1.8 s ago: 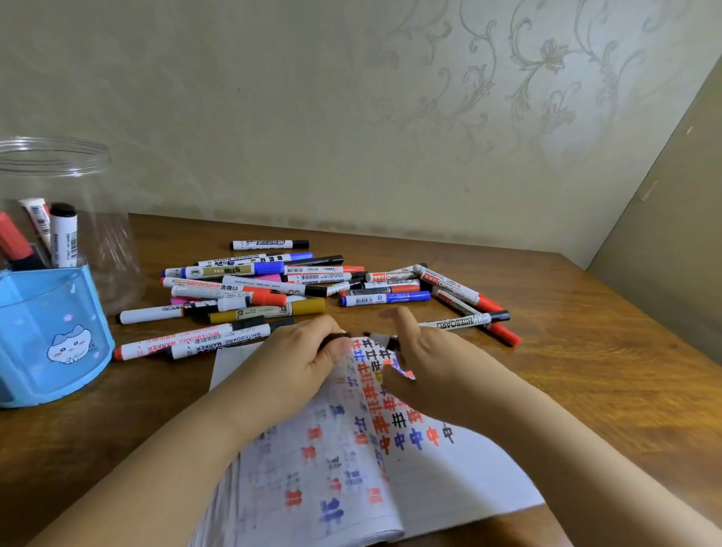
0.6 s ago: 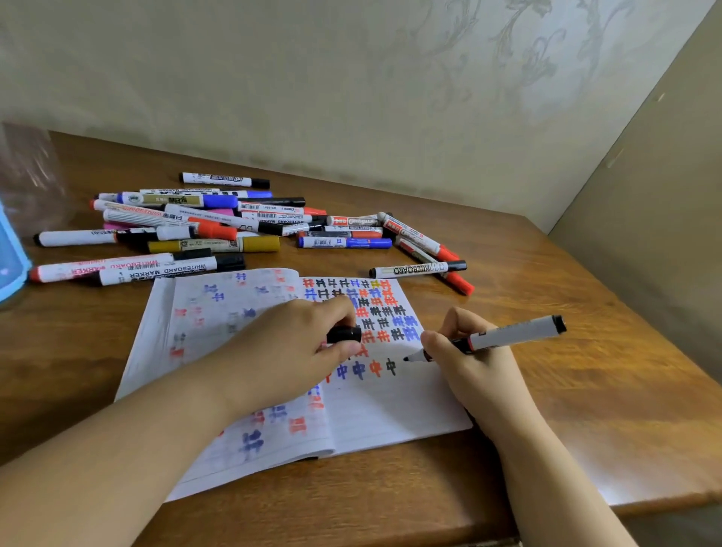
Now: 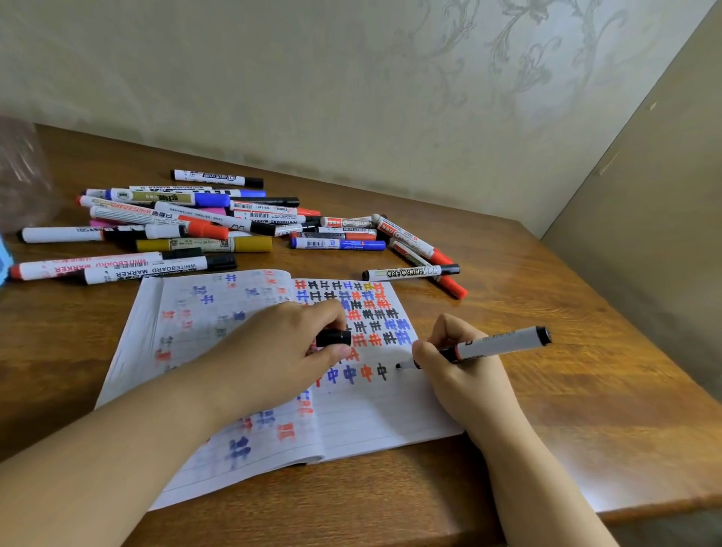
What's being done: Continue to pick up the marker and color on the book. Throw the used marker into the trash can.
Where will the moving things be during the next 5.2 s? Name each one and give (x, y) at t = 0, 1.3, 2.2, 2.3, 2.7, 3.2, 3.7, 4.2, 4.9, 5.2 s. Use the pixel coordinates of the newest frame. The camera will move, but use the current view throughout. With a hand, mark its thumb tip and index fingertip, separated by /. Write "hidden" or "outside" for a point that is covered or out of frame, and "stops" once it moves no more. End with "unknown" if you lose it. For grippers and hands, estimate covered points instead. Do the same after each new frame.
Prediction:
white marker with black grip: (483, 346) (428, 289) hidden hidden hidden hidden hidden hidden hidden hidden
black whiteboard marker: (156, 268) (156, 268) hidden hidden hidden hidden hidden (167, 247) (296, 285) (293, 289)
black marker cap: (334, 337) (333, 315) hidden hidden hidden hidden hidden hidden hidden hidden
left hand: (357, 343)/(352, 333) (359, 320)/(369, 311) unknown
right hand: (413, 341)/(436, 361) (360, 288)/(383, 310) unknown

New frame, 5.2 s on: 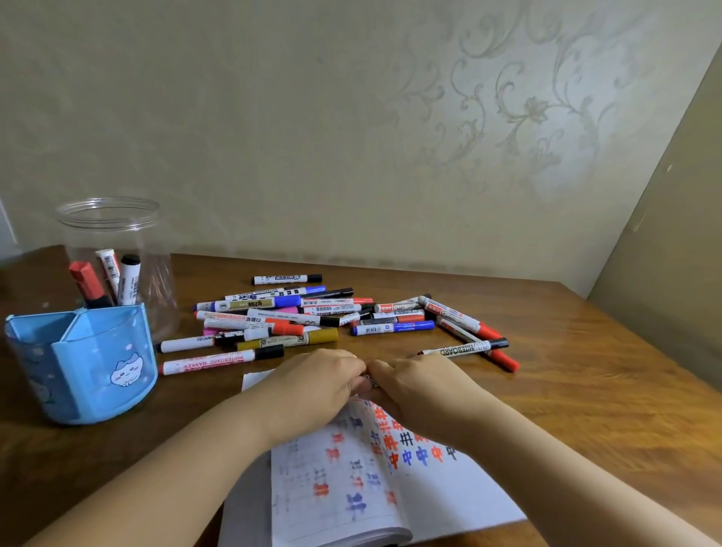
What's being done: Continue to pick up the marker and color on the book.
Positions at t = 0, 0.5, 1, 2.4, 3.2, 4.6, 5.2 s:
black whiteboard marker: (367, 380) (395, 321) (377, 365) (537, 416) (526, 424) (528, 375) (481, 382)
black marker cap: hidden hidden hidden (417, 410) (410, 421) (411, 384) (390, 396)
left hand: (368, 372)/(366, 383) (394, 359)/(384, 342) (374, 370)/(382, 374) (435, 411)/(428, 412) (426, 416)/(428, 410) (434, 384)/(442, 372) (415, 398)/(422, 406)
right hand: (358, 387)/(382, 387) (380, 328)/(368, 345) (375, 376)/(380, 376) (475, 391)/(473, 411) (467, 421)/(499, 440) (456, 357)/(474, 380) (409, 362)/(437, 389)

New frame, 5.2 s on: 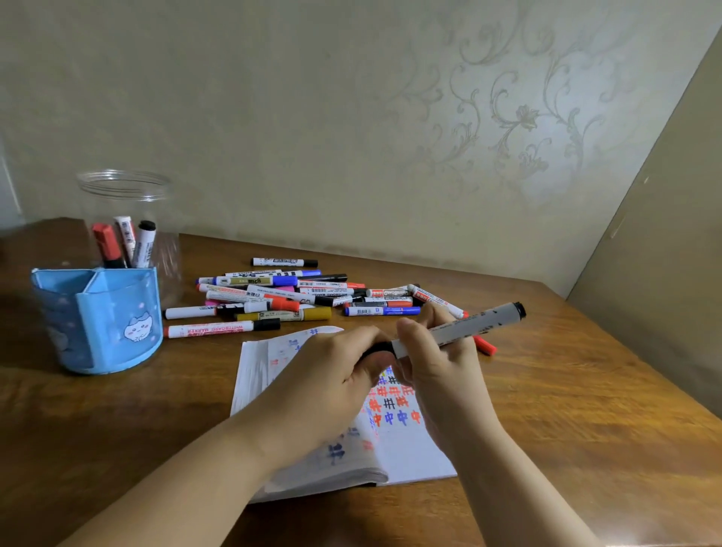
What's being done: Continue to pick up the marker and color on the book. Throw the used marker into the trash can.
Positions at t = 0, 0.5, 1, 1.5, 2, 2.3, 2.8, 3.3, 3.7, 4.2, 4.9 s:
black whiteboard marker: (453, 330) (250, 373) hidden hidden hidden hidden hidden hidden hidden hidden hidden
black marker with translucent cap: (212, 310) (212, 310) (212, 310) (212, 310) (212, 310) (224, 310) (243, 309) (313, 310) (372, 354) (368, 345) (504, 353)
left hand: (399, 353)/(404, 358) (206, 389)/(212, 370) unknown
right hand: (395, 324)/(418, 346) (294, 331)/(289, 349) unknown

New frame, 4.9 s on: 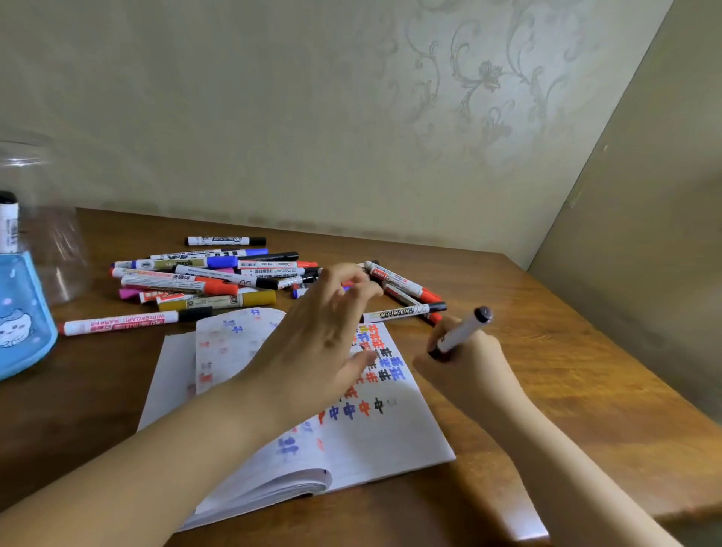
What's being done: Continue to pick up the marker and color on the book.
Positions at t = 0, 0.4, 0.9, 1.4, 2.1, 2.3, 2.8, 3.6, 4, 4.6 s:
black marker with translucent cap: (460, 334) (454, 360) (456, 370) (460, 371) (460, 352) (462, 349) (378, 339) outside hidden hidden
translucent marker cap: hidden (346, 352) (346, 352) (346, 352) (352, 353) (324, 322) (280, 349) hidden hidden hidden
left hand: (375, 362)/(378, 303) (356, 385)/(362, 384) (341, 388)/(353, 402) (341, 387)/(353, 400) (359, 344)/(379, 326) (332, 316)/(352, 303) (271, 347)/(280, 340) outside unknown
right hand: (422, 357)/(430, 357) (393, 362)/(411, 378) (398, 373)/(427, 389) (407, 377)/(432, 390) (390, 348)/(407, 362) (385, 336)/(398, 352) (315, 326)/(329, 343) outside unknown

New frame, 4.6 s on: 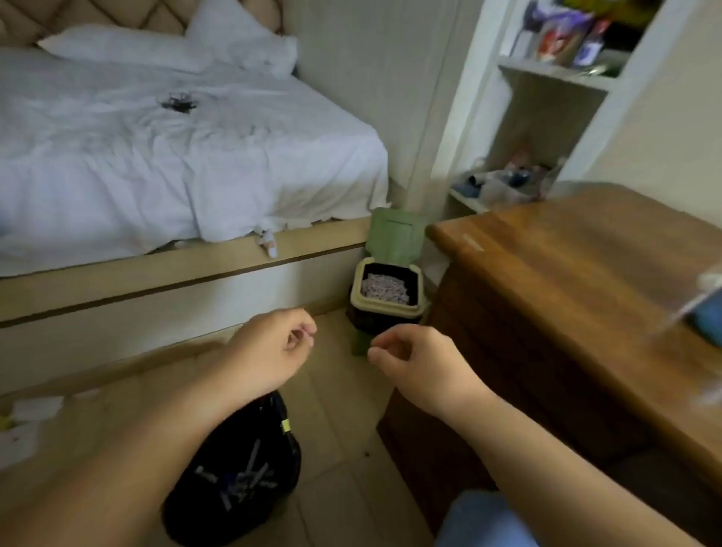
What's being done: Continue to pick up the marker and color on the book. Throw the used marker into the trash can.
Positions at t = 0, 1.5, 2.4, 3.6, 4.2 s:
left hand: (312, 337)/(321, 336) outside outside outside outside
right hand: (370, 345)/(369, 343) outside outside unknown

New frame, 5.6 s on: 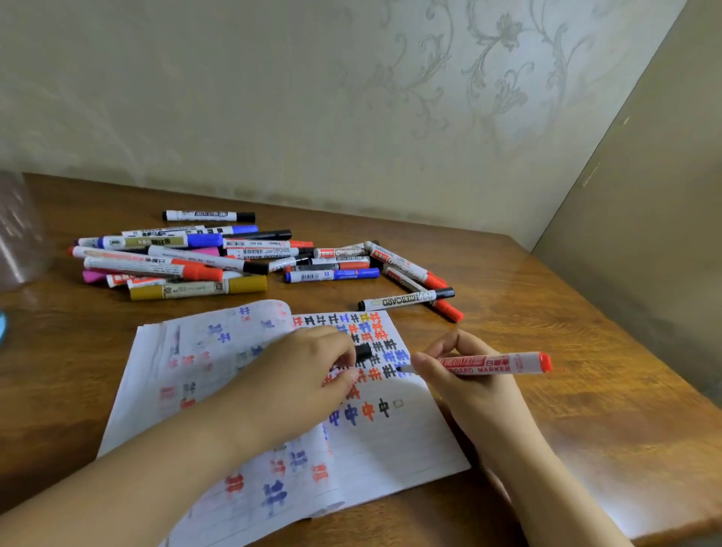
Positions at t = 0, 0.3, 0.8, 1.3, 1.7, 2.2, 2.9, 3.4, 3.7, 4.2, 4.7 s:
red-labeled whiteboard marker: (483, 364) (464, 341) (450, 316) (426, 304) (413, 308) (377, 303) (202, 324) hidden hidden hidden hidden
black marker cap: (361, 352) (355, 353) (326, 351) (277, 351) (277, 327) (272, 343) (81, 376) hidden hidden hidden hidden
left hand: (364, 361)/(364, 362) (347, 352)/(371, 333) (328, 354)/(360, 331) (283, 329)/(296, 323) (265, 329)/(287, 316) (290, 341)/(313, 339) (126, 377)/(145, 342) unknown
right hand: (407, 355)/(425, 367) (404, 330)/(409, 352) (388, 303)/(402, 329) (353, 292)/(368, 322) (347, 289)/(361, 318) (324, 285)/(345, 319) (234, 260)/(236, 303) unknown

